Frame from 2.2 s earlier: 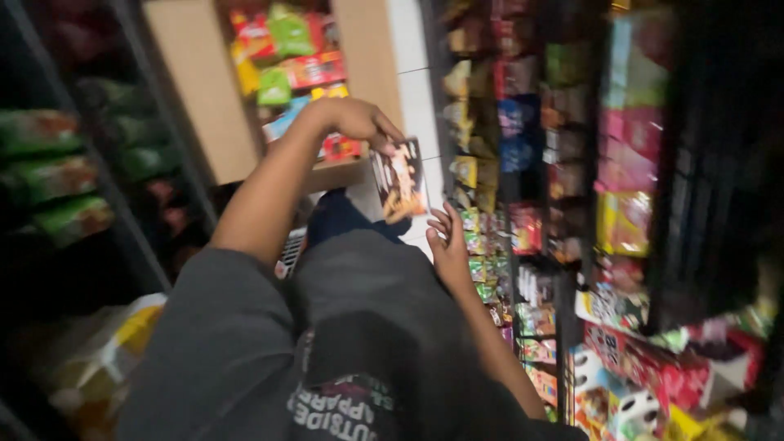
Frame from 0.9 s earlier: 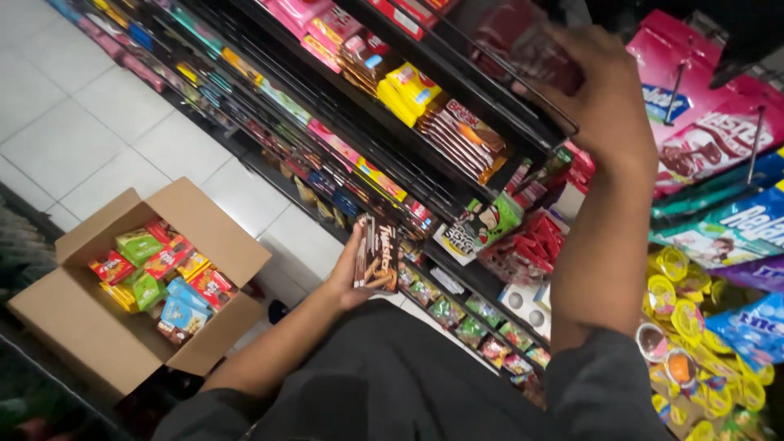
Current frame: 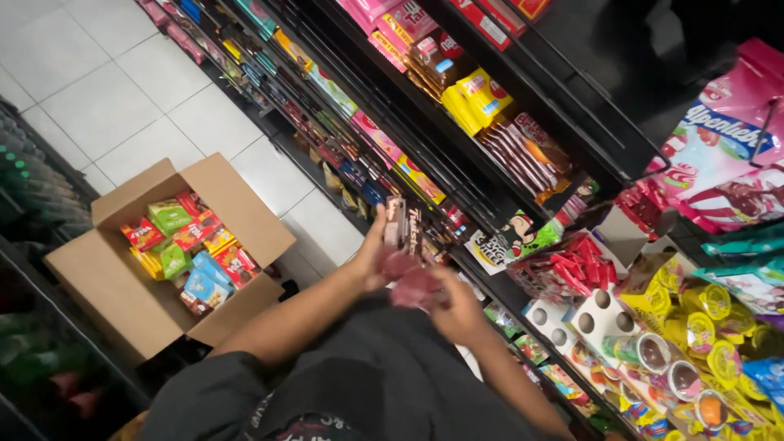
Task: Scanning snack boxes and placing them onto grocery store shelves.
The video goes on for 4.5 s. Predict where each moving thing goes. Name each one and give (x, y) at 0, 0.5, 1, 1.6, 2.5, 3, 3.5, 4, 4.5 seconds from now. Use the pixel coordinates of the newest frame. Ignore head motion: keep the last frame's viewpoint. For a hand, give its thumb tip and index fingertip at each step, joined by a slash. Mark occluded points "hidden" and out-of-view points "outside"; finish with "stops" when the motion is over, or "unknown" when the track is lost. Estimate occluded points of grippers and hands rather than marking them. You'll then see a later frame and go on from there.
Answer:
brown Twister choco wafer box: (403, 230) (364, 232) (376, 203) (376, 204) (346, 166) (346, 161) (343, 164) (369, 173) (409, 152)
maroon checked cloth: (413, 282) (347, 231) (706, 284) (645, 52) stops
black handheld barcode scanner: (655, 67) (655, 67) (655, 67) outside (607, 311) (394, 268) (390, 245) (432, 250) (574, 279)
left hand: (379, 208)/(418, 230) (341, 188)/(377, 208) (363, 176)/(380, 179) (368, 182)/(379, 180) (327, 138)/(346, 152) (336, 142)/(326, 136) (319, 140)/(336, 142) (355, 151)/(370, 153) (401, 136)/(413, 131)
right hand: (427, 296)/(429, 265) (363, 244)/(352, 214) (675, 298)/(774, 315) (742, 0)/outside (550, 279)/(590, 288) (389, 283)/(389, 253) (381, 262)/(387, 230) (432, 272)/(438, 241) (554, 287)/(588, 262)

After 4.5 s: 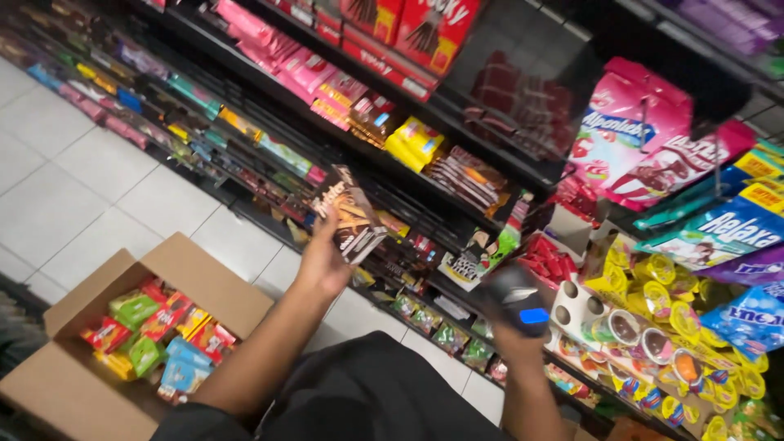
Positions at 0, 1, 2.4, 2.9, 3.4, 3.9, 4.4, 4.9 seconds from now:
brown Twister choco wafer box: (348, 216) outside outside outside outside hidden hidden hidden
black handheld barcode scanner: (514, 300) (545, 33) (538, 20) (538, 20) (538, 20) (538, 20) hidden hidden
left hand: (331, 207)/(344, 200) outside outside outside unknown
right hand: (496, 313)/(518, 284) (581, 39)/(601, 16) (632, 110)/(644, 106) (684, 130)/(690, 123) (699, 175)/(699, 169) (378, 321)/(374, 313) (353, 359)/(352, 350) (308, 365)/(311, 361)

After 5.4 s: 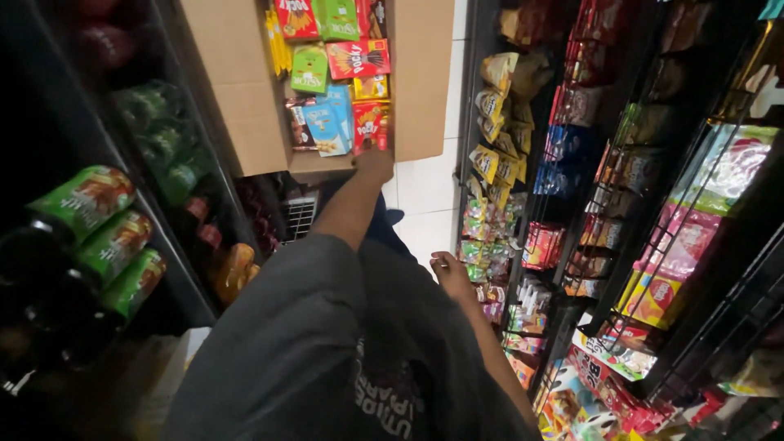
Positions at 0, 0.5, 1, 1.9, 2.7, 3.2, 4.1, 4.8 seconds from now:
red Pocky box: (370, 126) (359, 142) (520, 258) (567, 337) (536, 328) (513, 317) (556, 331) (598, 329)
left hand: (386, 163)/(387, 156) (349, 121)/(349, 118) (563, 269)/(567, 254) (661, 423)/(687, 440) (605, 360)/(621, 402) (602, 342)/(604, 388) (644, 364)/(644, 401) (694, 390)/outside
right hand: (432, 260)/(433, 255) (440, 267)/(442, 261) (562, 326)/(557, 295) outside outside outside outside outside

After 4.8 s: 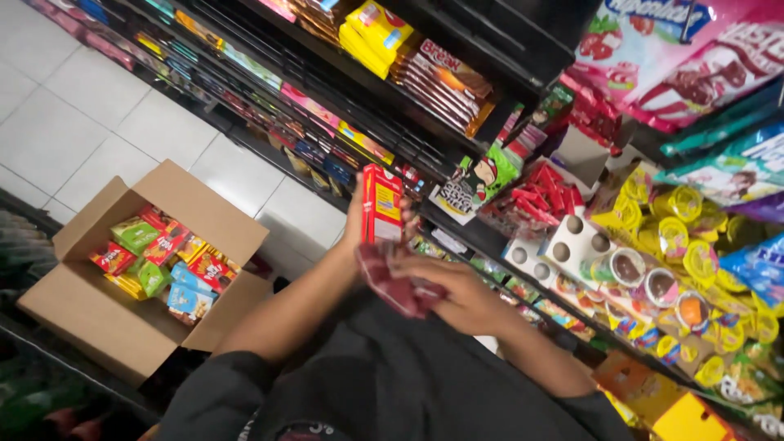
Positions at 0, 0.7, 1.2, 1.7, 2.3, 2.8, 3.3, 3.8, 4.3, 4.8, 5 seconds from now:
maroon checked cloth: (394, 282) (523, 27) outside stops
black handheld barcode scanner: hidden hidden (620, 164) (360, 268) (339, 265) (657, 97) outside outside outside outside outside
red Pocky box: (382, 211) (342, 227) (306, 215) (304, 191) (311, 195) (327, 178) (270, 138) outside outside outside outside
left hand: (358, 175)/(400, 192) (294, 212)/(353, 201) (274, 192)/(320, 198) (306, 174)/(301, 180) (313, 179)/(306, 182) (320, 177)/(341, 172) (285, 147)/(260, 112) outside outside outside outside
right hand: (422, 296)/(399, 267) outside (609, 162)/(632, 145) (384, 292)/(386, 257) (362, 284)/(352, 253) (587, 159)/(668, 126) outside outside outside outside outside

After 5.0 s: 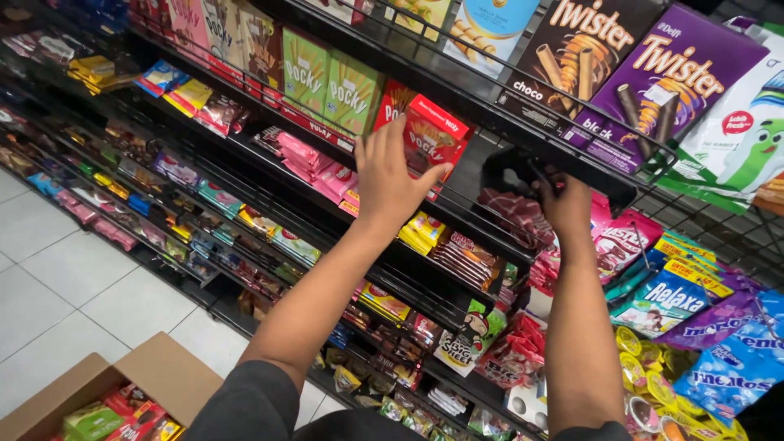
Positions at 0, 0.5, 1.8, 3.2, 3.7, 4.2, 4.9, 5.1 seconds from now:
red Pocky box: (431, 141) (438, 146) (439, 155) hidden hidden hidden hidden hidden
red Pocky box: outside outside outside outside outside (154, 421) (223, 357) (305, 339)
left hand: (448, 167)/(402, 115) (449, 173)/(406, 127) (420, 186)/(390, 150) outside outside outside (210, 403)/(195, 391) (277, 377)/(288, 359)
right hand: (535, 183)/(550, 171) (529, 179)/(546, 168) (542, 185)/(543, 182) outside outside outside (385, 350)/(387, 354) (457, 342)/(456, 349)

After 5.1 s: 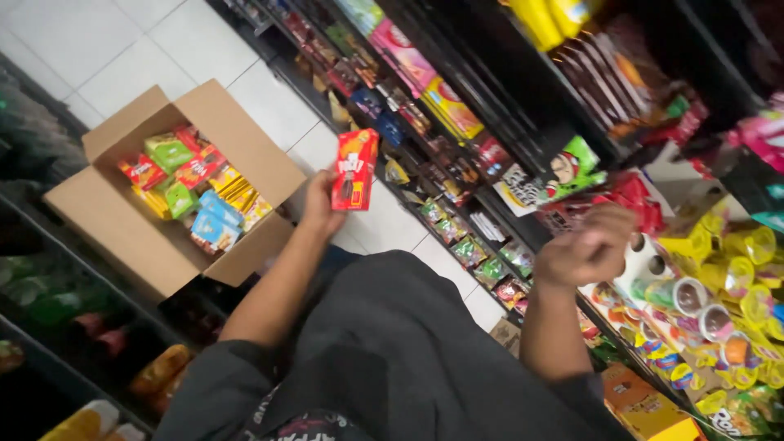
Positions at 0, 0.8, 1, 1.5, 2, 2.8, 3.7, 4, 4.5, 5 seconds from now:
maroon checked cloth: hidden outside outside (570, 248) (410, 227) (494, 255) outside outside outside hidden
black handheld barcode scanner: hidden hidden hidden hidden hidden hidden hidden hidden (600, 287) (493, 274)
red Pocky box: (355, 169) (466, 245) (476, 242) (455, 215) (429, 191) (527, 208) (543, 230) (502, 211) (430, 166) (437, 157)
left hand: (335, 175)/(349, 156) (431, 237)/(451, 219) (438, 231)/(461, 214) (420, 196)/(449, 193) (404, 163)/(436, 194) (495, 185)/(525, 204) (524, 220)/(530, 199) (484, 193)/(490, 187) (428, 142)/(437, 161) (426, 145)/(438, 161)
right hand: (598, 224)/(589, 228) outside outside (588, 267)/(613, 250) (406, 246)/(420, 212) (505, 282)/(526, 251) outside outside (578, 293)/(605, 276) (501, 291)/(511, 270)

